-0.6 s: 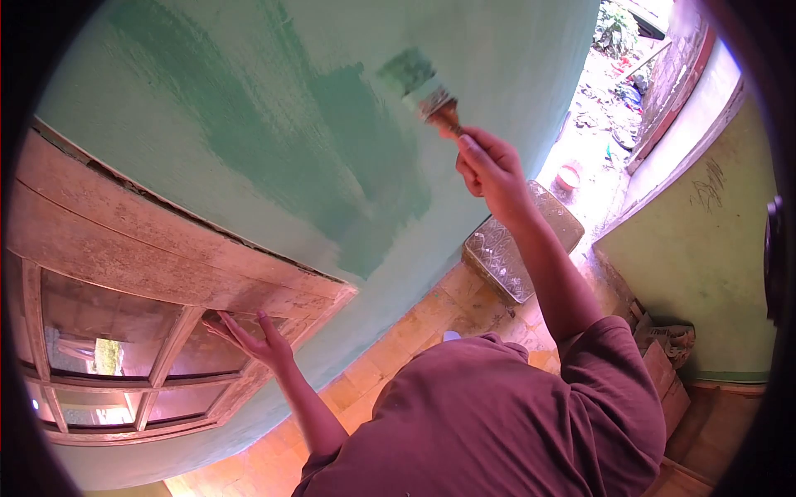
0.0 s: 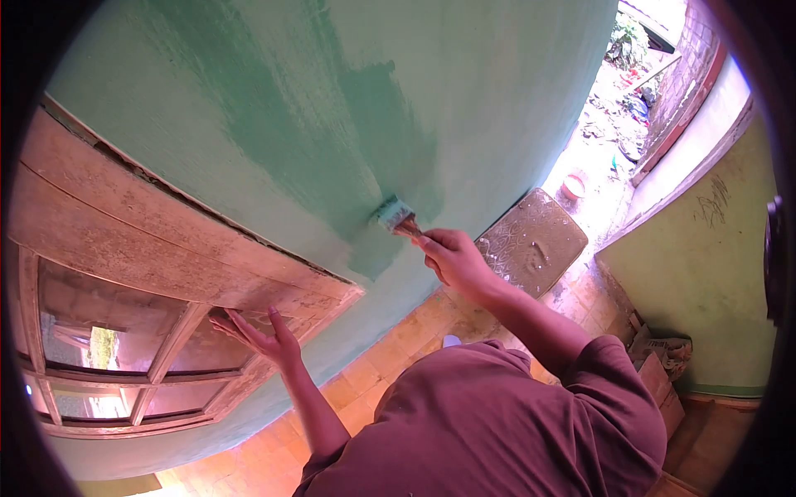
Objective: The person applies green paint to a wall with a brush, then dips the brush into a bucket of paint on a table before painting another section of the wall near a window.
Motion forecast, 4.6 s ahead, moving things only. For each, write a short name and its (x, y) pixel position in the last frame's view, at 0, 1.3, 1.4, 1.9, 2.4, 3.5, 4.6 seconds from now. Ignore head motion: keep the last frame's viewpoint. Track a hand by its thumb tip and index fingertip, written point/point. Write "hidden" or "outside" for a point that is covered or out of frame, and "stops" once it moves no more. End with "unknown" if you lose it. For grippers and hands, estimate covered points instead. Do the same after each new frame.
wooden-handled paintbrush: (403, 222) (317, 100) (291, 11) (393, 248) outside (267, 114) hidden
right hand: (424, 244)/(418, 253) (376, 138)/(356, 149) (363, 84)/(333, 100) (416, 261)/(413, 274) outside/(263, 10) (313, 171)/(310, 186) unknown

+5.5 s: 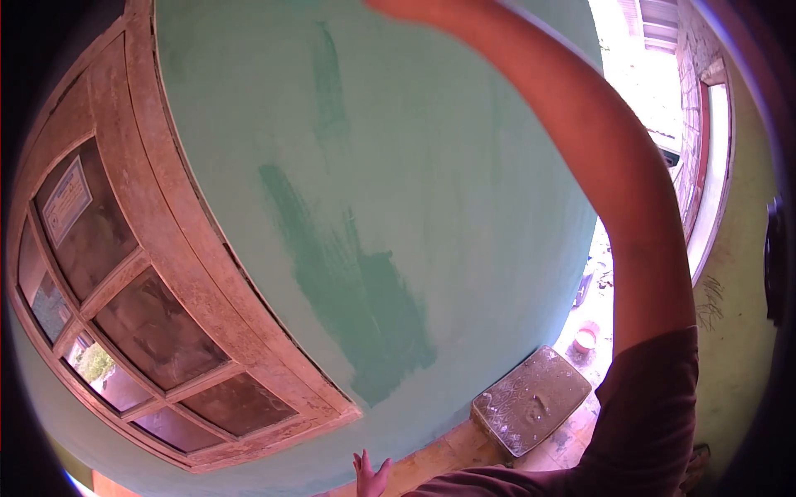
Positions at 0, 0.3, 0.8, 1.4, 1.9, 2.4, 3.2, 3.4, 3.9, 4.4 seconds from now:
wooden-handled paintbrush: (341, 177) (354, 219) (357, 175) (362, 124) (346, 140) (336, 49) (446, 309) (486, 377) (504, 490) outside
right hand: (363, 9)/(350, 4) (403, 220)/(376, 203) (428, 6)/(423, 10) (390, 112)/(388, 112) (392, 168)/(363, 157) (359, 29)/(360, 34) (470, 308)/(462, 308) (498, 366)/(491, 368) (521, 477)/(511, 479) outside

